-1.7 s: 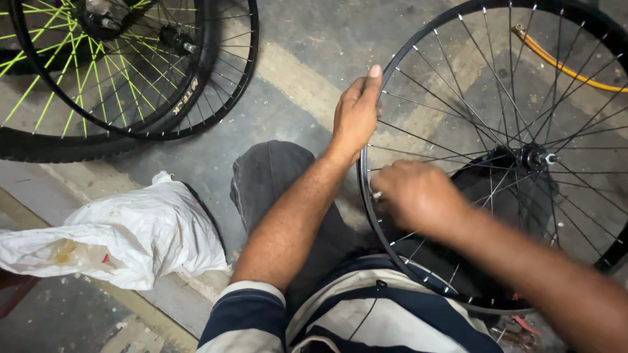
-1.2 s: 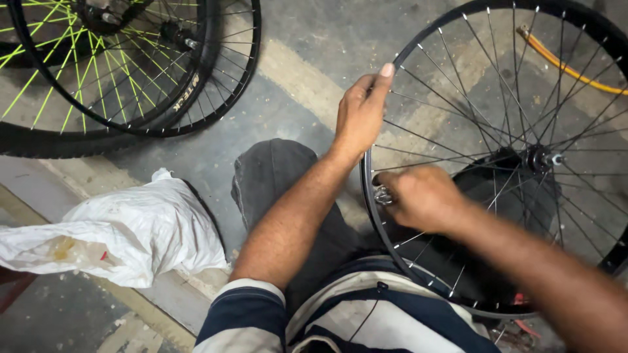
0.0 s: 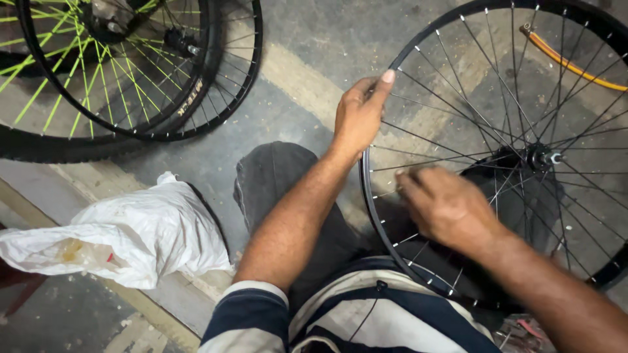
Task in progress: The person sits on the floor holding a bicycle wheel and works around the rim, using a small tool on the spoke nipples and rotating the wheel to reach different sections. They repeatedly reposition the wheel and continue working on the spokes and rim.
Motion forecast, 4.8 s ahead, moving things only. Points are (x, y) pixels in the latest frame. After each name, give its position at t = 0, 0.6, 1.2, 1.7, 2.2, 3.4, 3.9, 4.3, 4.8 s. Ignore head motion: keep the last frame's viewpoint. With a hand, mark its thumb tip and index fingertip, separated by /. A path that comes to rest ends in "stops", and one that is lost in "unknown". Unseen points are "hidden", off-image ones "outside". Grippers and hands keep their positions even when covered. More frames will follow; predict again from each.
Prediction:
black bicycle wheel without tire: (514, 154) (505, 164) (501, 159) (504, 161) (502, 158) (507, 159) (503, 166) (510, 153) (511, 151)
small round metal spoke wrench: hidden (404, 244) (373, 217) (380, 215) (376, 211) hidden (382, 237) (415, 215) (385, 214)
left hand: (389, 75)/(390, 86) (393, 81)/(380, 70) (382, 80)/(377, 73) (387, 80)/(378, 68) (384, 81)/(376, 71) (388, 83)/(378, 69) (388, 77)/(386, 72) (389, 81)/(379, 63) (389, 83)/(378, 66)
right hand: (410, 203)/(402, 175) (412, 260)/(406, 244) (381, 220)/(378, 212) (380, 230)/(382, 217) (378, 223)/(382, 204) (381, 222)/(378, 213) (384, 258)/(389, 239) (422, 238)/(419, 221) (389, 225)/(391, 215)

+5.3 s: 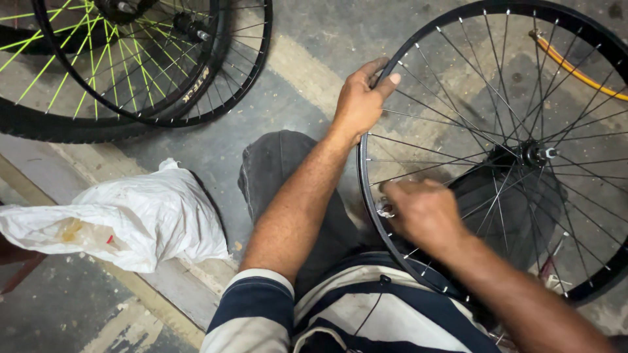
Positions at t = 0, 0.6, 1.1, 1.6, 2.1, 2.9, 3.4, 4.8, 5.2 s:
right hand: (390, 215)/(388, 195) (392, 224)/(388, 212) (391, 231)/(384, 202) (399, 220)/(399, 200) (395, 215)/(392, 207) (388, 221)/(379, 192) (403, 238)/(398, 224) (386, 214)/(389, 200) (386, 214)/(378, 187)

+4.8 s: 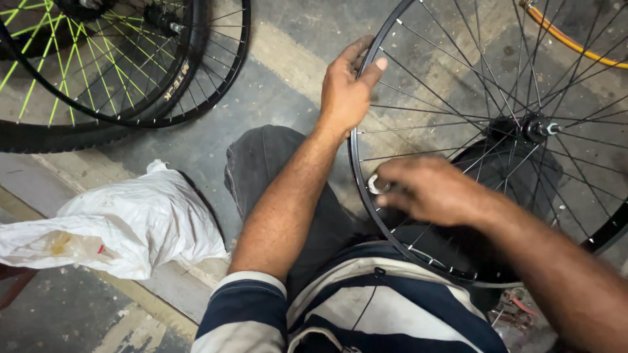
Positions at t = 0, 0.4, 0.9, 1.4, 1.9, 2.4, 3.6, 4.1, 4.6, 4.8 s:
small round metal spoke wrench: (378, 184) (381, 186) (381, 184) (408, 204) (397, 216) (398, 223) (397, 220) stops
right hand: (380, 202)/(383, 188) (381, 201)/(371, 174) (385, 200)/(384, 185) (412, 221)/(407, 202) (417, 231)/(403, 219) (410, 225)/(399, 206) (411, 236)/(396, 220) (401, 233)/(391, 217) (408, 233)/(396, 214) (404, 235)/(397, 215)

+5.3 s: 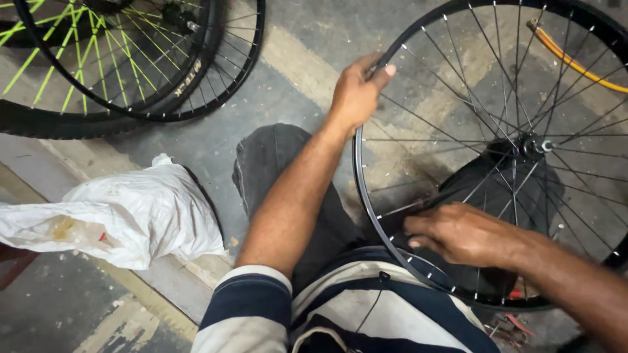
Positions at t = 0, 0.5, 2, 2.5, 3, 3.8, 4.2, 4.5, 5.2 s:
black bicycle wheel without tire: (510, 149) (511, 147) (518, 148) (516, 149) (518, 149) (498, 156) (507, 142) stops
small round metal spoke wrench: (396, 200) (395, 171) (378, 179) (380, 180) (383, 180) (386, 239) (400, 199) (392, 202) (380, 206)
left hand: (393, 69)/(382, 55) (386, 81)/(377, 66) (394, 77)/(384, 63) (395, 77)/(384, 62) (394, 77)/(386, 62) (389, 69)/(384, 60) (383, 71)/(375, 53) (383, 68)/(374, 48) (385, 74)/(376, 55)
right hand: (414, 249)/(418, 236) (394, 187)/(396, 174) (385, 185)/(388, 167) (379, 200)/(382, 176) (378, 196)/(374, 164) (389, 250)/(390, 235) (402, 220)/(404, 206) (382, 208)/(378, 199) (383, 214)/(385, 192)

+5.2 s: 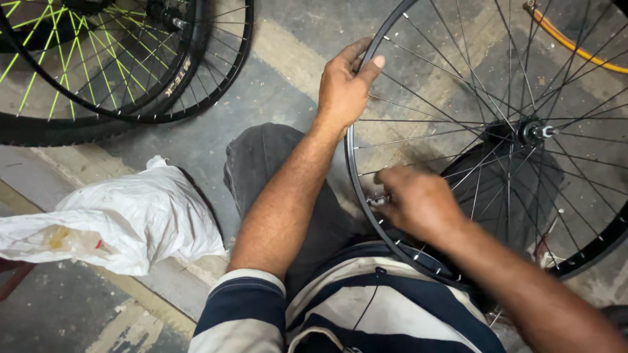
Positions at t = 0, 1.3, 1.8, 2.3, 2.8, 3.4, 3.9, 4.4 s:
black bicycle wheel without tire: (508, 130) (510, 129) (513, 130) (510, 131) (511, 132) (515, 133) (502, 141) (510, 133)
small round metal spoke wrench: (379, 200) (380, 201) (379, 200) (377, 200) (383, 202) (381, 202) (392, 239) (379, 194)
right hand: (382, 207)/(383, 186) (387, 208)/(389, 187) (384, 214)/(382, 201) (380, 214)/(378, 200) (390, 221)/(376, 196) (388, 215)/(388, 196) (399, 245)/(394, 230) (388, 205)/(385, 194)

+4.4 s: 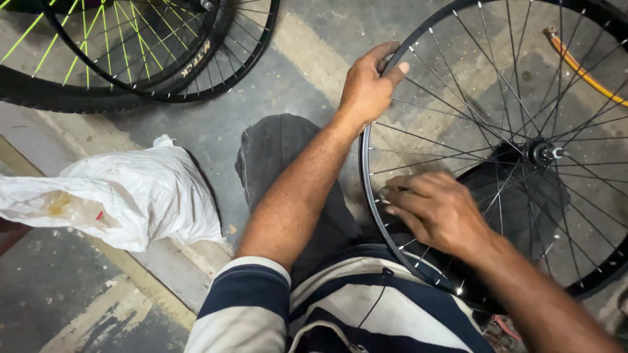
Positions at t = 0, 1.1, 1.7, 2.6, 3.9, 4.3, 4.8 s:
black bicycle wheel without tire: (520, 152) (524, 153) (523, 155) (521, 156) (532, 146) stops
small round metal spoke wrench: (385, 197) (387, 199) (388, 199) (385, 210) (390, 183) (385, 193) (388, 185)
left hand: (408, 64)/(396, 40) (407, 68)/(396, 45) (408, 67)/(397, 44) (412, 60)/(403, 46) (411, 73)/(398, 49) (406, 76)/(392, 54) (409, 73)/(392, 50)
right hand: (392, 210)/(390, 198) (387, 216)/(384, 188) (390, 217)/(397, 194) (393, 225)/(391, 209) (385, 199)/(377, 175) (390, 205)/(393, 187) (394, 204)/(382, 179)

